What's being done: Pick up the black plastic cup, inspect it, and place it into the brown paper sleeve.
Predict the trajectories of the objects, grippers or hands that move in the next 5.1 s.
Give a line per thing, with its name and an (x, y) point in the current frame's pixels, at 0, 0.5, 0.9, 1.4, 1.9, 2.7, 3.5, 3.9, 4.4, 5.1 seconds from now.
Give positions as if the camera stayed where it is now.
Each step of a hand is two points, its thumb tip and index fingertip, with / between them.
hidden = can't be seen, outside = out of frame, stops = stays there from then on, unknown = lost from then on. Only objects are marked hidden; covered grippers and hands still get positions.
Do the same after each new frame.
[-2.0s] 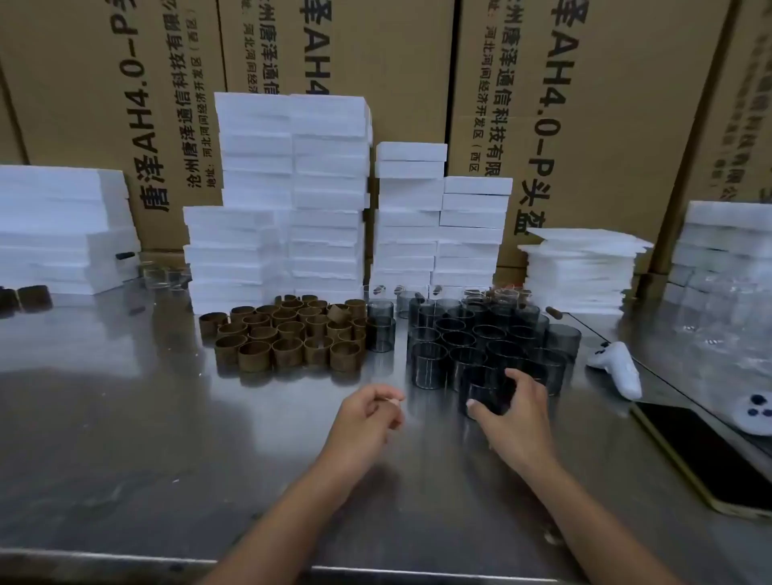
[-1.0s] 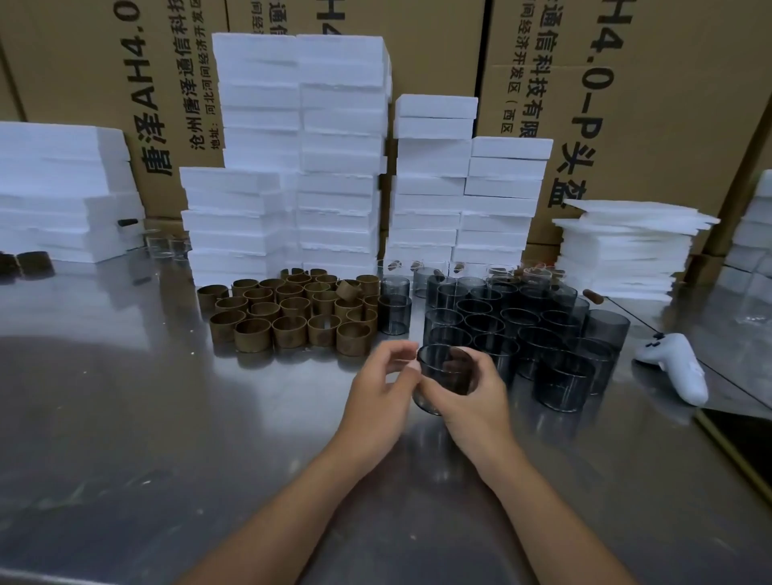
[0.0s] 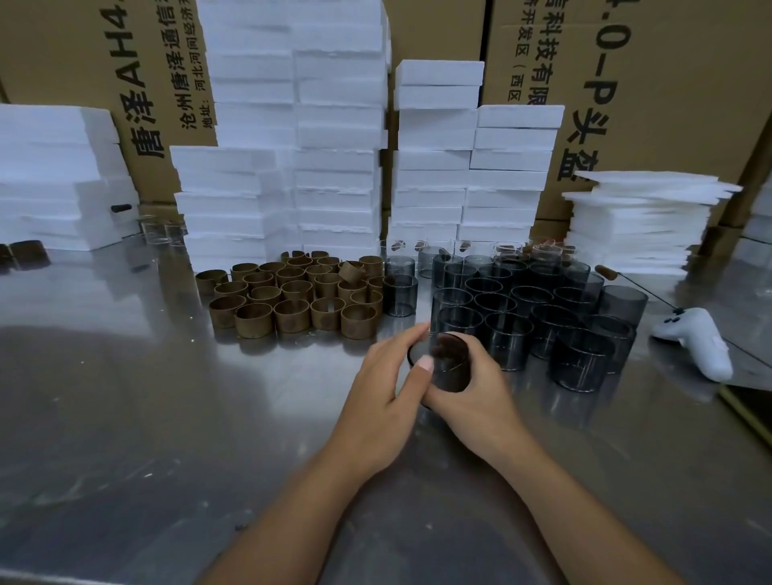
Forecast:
smoky black plastic cup: (440, 367) (443, 374) (456, 363) (454, 360) (439, 365) (459, 359) (428, 358) (412, 348) (437, 356) (433, 349)
left hand: (427, 357)/(435, 318) (447, 368)/(465, 335) (447, 369)/(472, 361) (429, 358)/(436, 326) (435, 362)/(439, 321) (437, 363)/(452, 354) (437, 359)/(432, 336) (423, 348)/(410, 320) (456, 368)/(449, 333) (444, 381)/(434, 322)
right hand: (407, 379)/(424, 337) (403, 392)/(412, 346) (423, 377)/(440, 346) (419, 365)/(442, 336) (410, 384)/(420, 333) (424, 369)/(451, 341) (400, 391)/(422, 324) (441, 360)/(428, 345) (460, 339)/(438, 346) (463, 331)/(411, 363)

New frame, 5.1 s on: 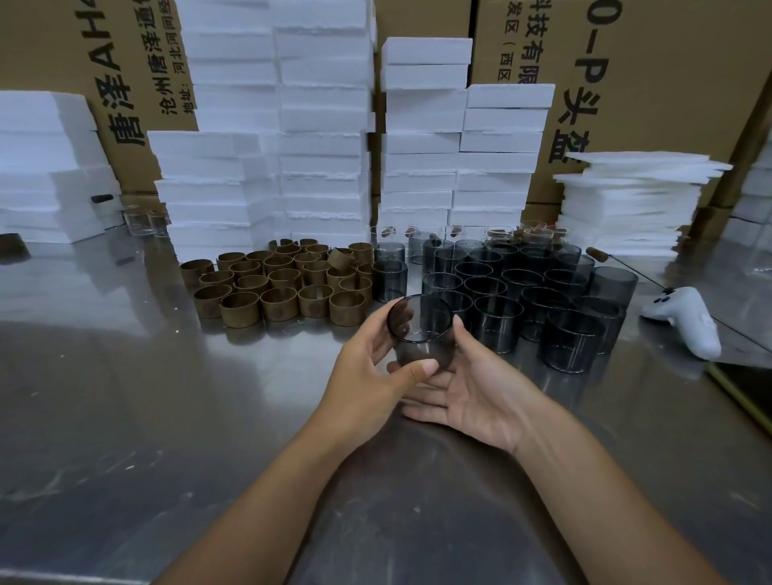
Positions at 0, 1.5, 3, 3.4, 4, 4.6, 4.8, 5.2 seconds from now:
left hand: (432, 365)/(420, 305) (430, 364)/(409, 290) (413, 323)/(400, 335) (390, 309)/(423, 314) (422, 336)/(410, 318) (396, 315)/(424, 316) (400, 313)/(428, 316) (412, 332)/(413, 321)
right hand: (451, 314)/(399, 349) (447, 314)/(407, 342) (415, 319)/(387, 332) (430, 308)/(394, 320) (424, 318)/(419, 313) (444, 306)/(422, 306) (439, 303)/(398, 328) (421, 323)/(421, 304)

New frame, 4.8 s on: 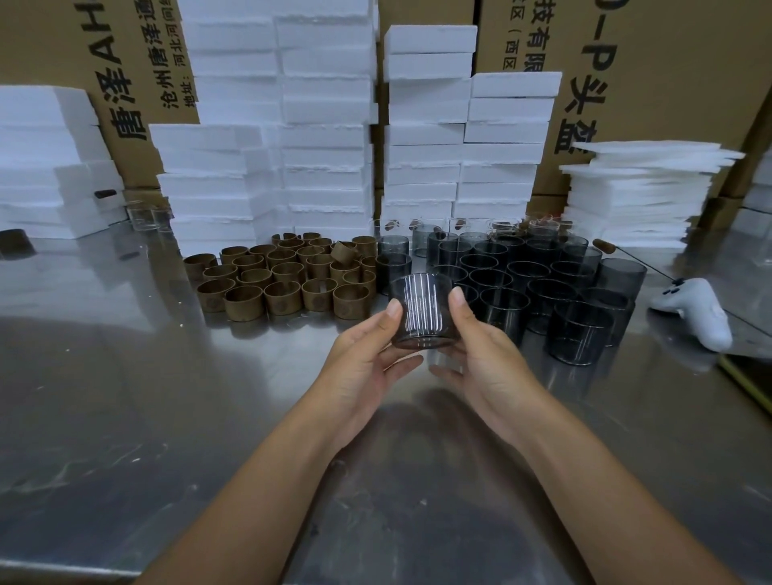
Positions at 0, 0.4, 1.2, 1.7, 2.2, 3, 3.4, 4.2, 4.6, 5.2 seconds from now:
smoky black plastic cup: (423, 311) (420, 324) (419, 314) (425, 327) (421, 313) (411, 302) (427, 294) (433, 307) (437, 314) (423, 327)
brown paper sleeve: (351, 302) (351, 302) (351, 302) (351, 302) (351, 302) (351, 302) (351, 302) (361, 280) (380, 284) (408, 285)
left hand: (405, 305)/(434, 308) (418, 324)/(418, 313) (412, 304)/(436, 310) (421, 328)/(418, 311) (399, 309)/(427, 308) (418, 319)/(418, 307) (407, 308)/(424, 303) (366, 308)/(361, 285) (380, 295)/(386, 302) (427, 292)/(409, 296)
right hand: (445, 294)/(403, 320) (427, 314)/(426, 296) (443, 295)/(414, 296) (432, 313)/(428, 296) (448, 300)/(426, 293) (423, 316)/(416, 296) (429, 304)/(415, 309) (436, 311)/(438, 315) (446, 306)/(434, 326) (425, 312)/(406, 326)

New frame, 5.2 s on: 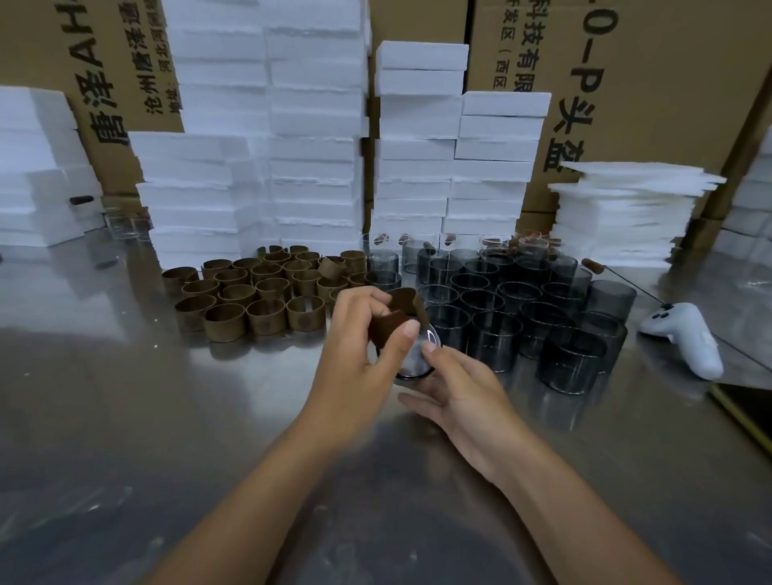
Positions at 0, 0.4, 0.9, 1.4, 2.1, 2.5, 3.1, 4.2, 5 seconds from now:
smoky black plastic cup: (414, 355) (419, 365) (421, 372) (425, 363) (421, 356) (420, 358) (414, 355) (416, 342) (415, 343)
brown paper sleeve: (399, 317) (410, 326) (422, 337) (427, 335) (422, 339) (421, 343) (416, 341) stops
left hand: (419, 323)/(399, 325) (425, 351)/(408, 291) (436, 366)/(428, 299) (430, 337)/(423, 310) (414, 340)/(436, 324) (419, 354)/(437, 328) (401, 334)/(424, 331) (402, 328)/(417, 333) (399, 334)/(415, 333)
right hand: (415, 339)/(396, 354) (446, 327)/(410, 327) (465, 316)/(403, 326) (441, 337)/(417, 329) (435, 341)/(416, 325) (429, 347)/(417, 333) (430, 338)/(413, 328) (446, 319)/(408, 335) (444, 326)/(420, 339)

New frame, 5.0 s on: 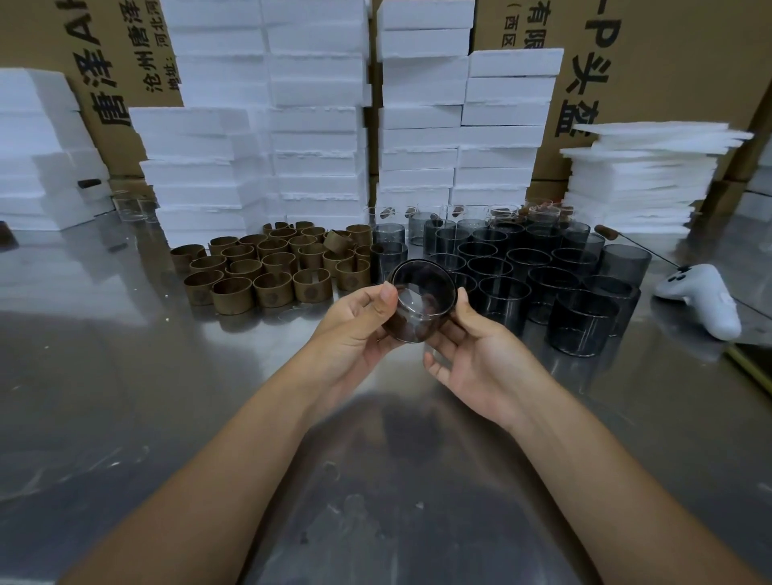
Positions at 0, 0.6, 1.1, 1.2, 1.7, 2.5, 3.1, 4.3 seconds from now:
smoky black plastic cup: (419, 302) (432, 329) (416, 310) (414, 312) (345, 308) (315, 313) stops
brown paper sleeve: (419, 305) (424, 323) (418, 316) (415, 317) (341, 314) (315, 323) stops
smoky black plastic cup: (502, 306) (502, 306) (502, 306) (502, 306) (502, 306) (499, 318) (446, 321) (436, 326)
left hand: (402, 292)/(420, 298) (438, 343)/(423, 294) (409, 296)/(420, 301) (411, 302)/(414, 301) (361, 305)/(333, 264) (351, 288)/(324, 250) (407, 305)/(414, 269) (413, 312)/(420, 281)
right hand: (449, 289)/(425, 302) (454, 284)/(425, 300) (410, 312)/(445, 257) (406, 317)/(441, 259) (513, 300)/(513, 269) (466, 326)/(502, 317) (414, 326)/(438, 298) (407, 342)/(422, 302)

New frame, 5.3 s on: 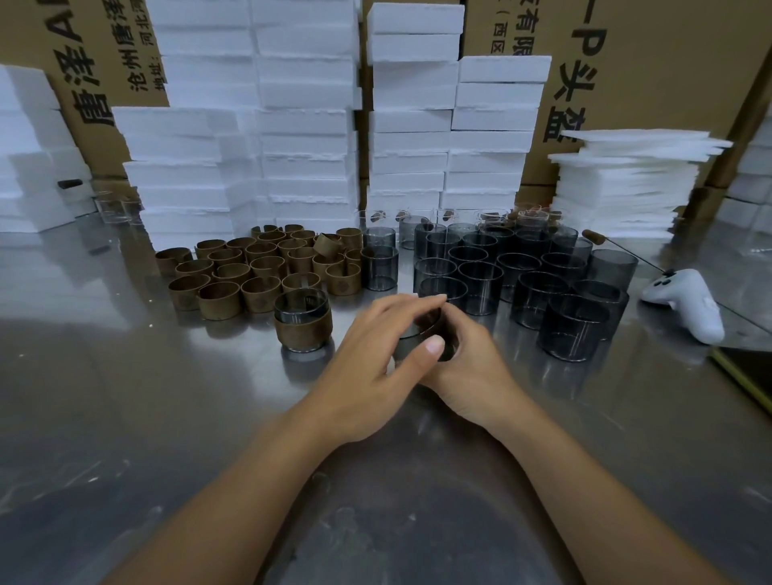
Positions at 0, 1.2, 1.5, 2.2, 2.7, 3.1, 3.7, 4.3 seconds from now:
smoky black plastic cup: (426, 334) (429, 332) (422, 337) (441, 330) (434, 329) (417, 326) (407, 317) (416, 317)
left hand: (436, 334)/(447, 293) (404, 312)/(411, 283) (414, 315)/(421, 283) (417, 314)/(437, 301) (415, 315)/(417, 282) (429, 333)/(420, 299) (428, 332)/(407, 287) (430, 330)/(414, 285)
right hand: (394, 361)/(401, 309) (402, 350)/(411, 308) (395, 361)/(400, 311) (407, 343)/(420, 310) (404, 341)/(419, 304) (394, 355)/(405, 301) (441, 315)/(429, 316) (440, 295)/(394, 304)

